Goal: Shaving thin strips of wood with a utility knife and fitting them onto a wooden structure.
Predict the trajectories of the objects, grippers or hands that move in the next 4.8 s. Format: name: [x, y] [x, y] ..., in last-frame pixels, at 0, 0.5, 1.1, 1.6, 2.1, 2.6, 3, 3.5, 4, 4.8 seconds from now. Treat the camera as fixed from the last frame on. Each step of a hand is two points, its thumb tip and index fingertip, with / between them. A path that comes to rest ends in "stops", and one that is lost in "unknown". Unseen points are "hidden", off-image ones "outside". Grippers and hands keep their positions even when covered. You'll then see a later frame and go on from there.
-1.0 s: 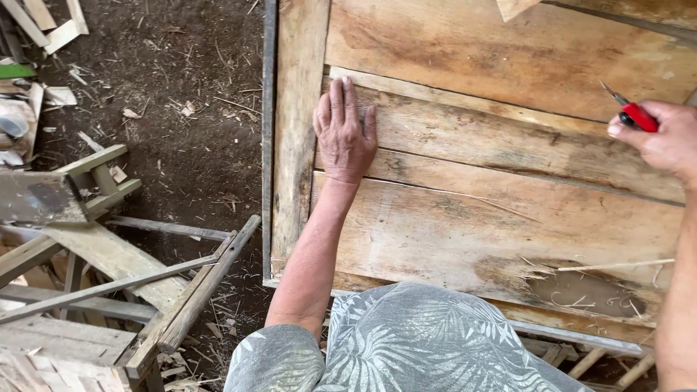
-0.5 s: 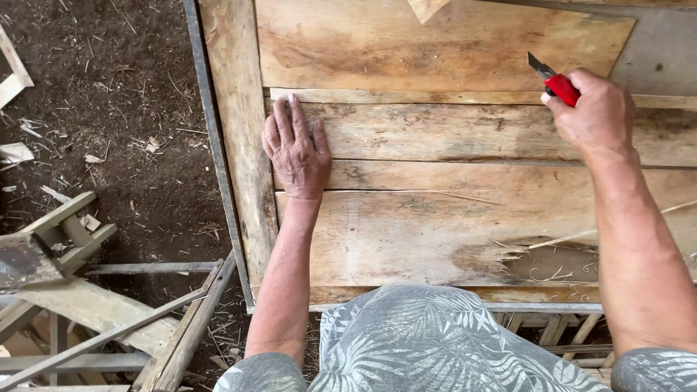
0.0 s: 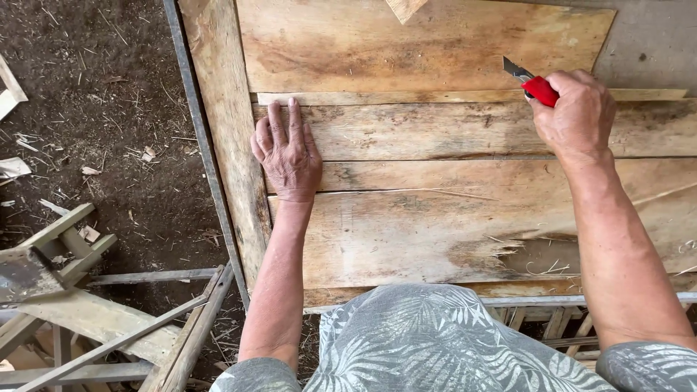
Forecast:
red utility knife: [536, 87] [529, 93] [591, 61] [625, 39] [645, 27] [640, 40] [653, 28] [637, 38] [597, 92] [682, 98]
long thin wood strip: [463, 97] [463, 94] [469, 91] [470, 87] [471, 87] [469, 91] [475, 88] [471, 89] [449, 96] [455, 103]
left hand: [304, 124]/[293, 100] [315, 127]/[320, 93] [323, 129]/[328, 90] [325, 123]/[330, 90] [325, 126]/[331, 90] [327, 123]/[336, 90] [327, 125]/[339, 95] [324, 126]/[337, 95] [322, 134]/[334, 97] [329, 132]/[335, 99]
right hand: [529, 93]/[543, 91] [523, 88]/[532, 91] [574, 68]/[601, 53] [588, 53]/[600, 46] [598, 39]/[613, 40] [594, 59]/[611, 42] [605, 43]/[621, 33] [592, 44]/[607, 37] [595, 46]/[600, 40] [653, 97]/[668, 91]

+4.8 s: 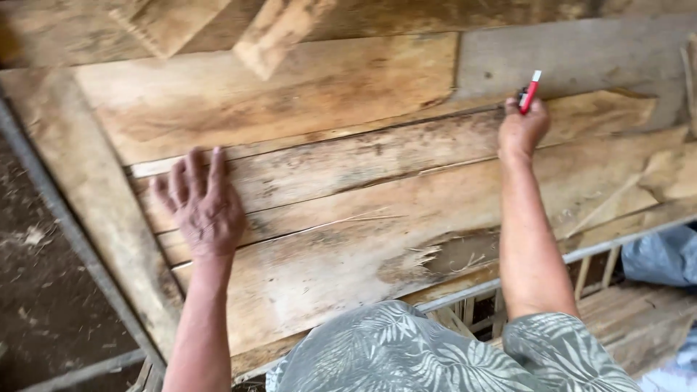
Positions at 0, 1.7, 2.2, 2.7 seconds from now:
long thin wood strip: [348, 130] [321, 132] [322, 133] [312, 143]
left hand: [223, 184]/[219, 151] [228, 171]/[213, 142] [230, 171]/[215, 141] [178, 190]/[177, 159]

